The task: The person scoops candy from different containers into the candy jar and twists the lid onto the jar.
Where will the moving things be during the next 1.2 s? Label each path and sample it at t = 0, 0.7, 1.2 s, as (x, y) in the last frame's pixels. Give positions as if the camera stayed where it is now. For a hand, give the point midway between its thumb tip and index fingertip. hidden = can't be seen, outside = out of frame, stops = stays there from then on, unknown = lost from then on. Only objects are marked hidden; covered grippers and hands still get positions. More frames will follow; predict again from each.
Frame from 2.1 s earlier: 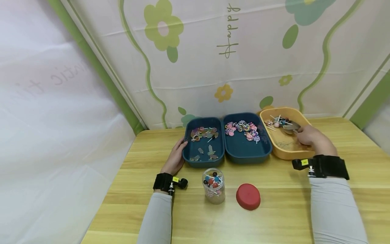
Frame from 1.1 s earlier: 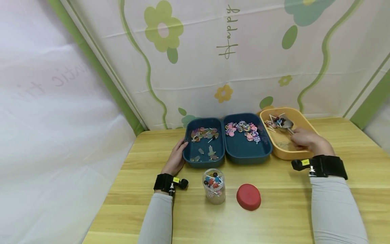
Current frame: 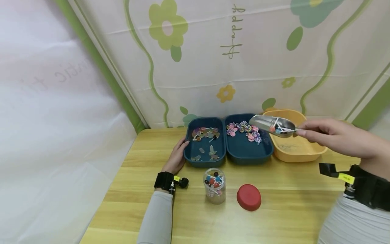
metal scoop: (277, 126) (243, 170) (245, 170)
bunch of round lollipops: (278, 128) (242, 173) (213, 179)
right hand: (300, 135) (263, 168) (263, 170)

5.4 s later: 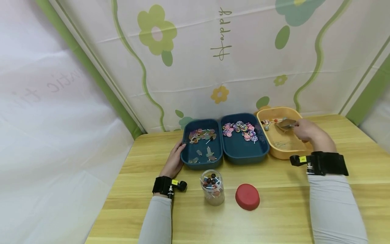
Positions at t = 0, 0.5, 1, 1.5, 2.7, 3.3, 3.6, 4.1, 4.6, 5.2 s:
metal scoop: hidden (279, 124) (276, 124) (273, 124) (275, 126) (275, 119) (271, 119) (247, 152) (226, 174) (243, 167)
bunch of round lollipops: (267, 124) (267, 124) (267, 124) (267, 124) (273, 128) (277, 123) (273, 120) (256, 153) (223, 176) (206, 180)

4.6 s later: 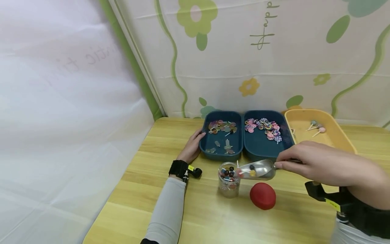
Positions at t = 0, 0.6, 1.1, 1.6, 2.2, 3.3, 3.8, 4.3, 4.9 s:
metal scoop: (259, 170) (277, 165) (292, 148) (289, 156) (288, 174) hidden (298, 178) stops
red jar lid: (263, 196) (263, 196) (263, 196) (263, 196) (263, 196) (256, 172) (233, 165) (242, 177) hidden
clear candy jar: (229, 180) (229, 180) (229, 180) (229, 180) (229, 180) (233, 178) (237, 183) (234, 184) hidden
bunch of round lollipops: (249, 171) (229, 173) hidden hidden hidden hidden hidden hidden hidden
left hand: (205, 129) (205, 130) (205, 130) (206, 129) (200, 130) (240, 181) (245, 182) (245, 183) unknown
right hand: (280, 171) (298, 167) (319, 153) (311, 166) (307, 184) (246, 171) (224, 164) (234, 182) unknown

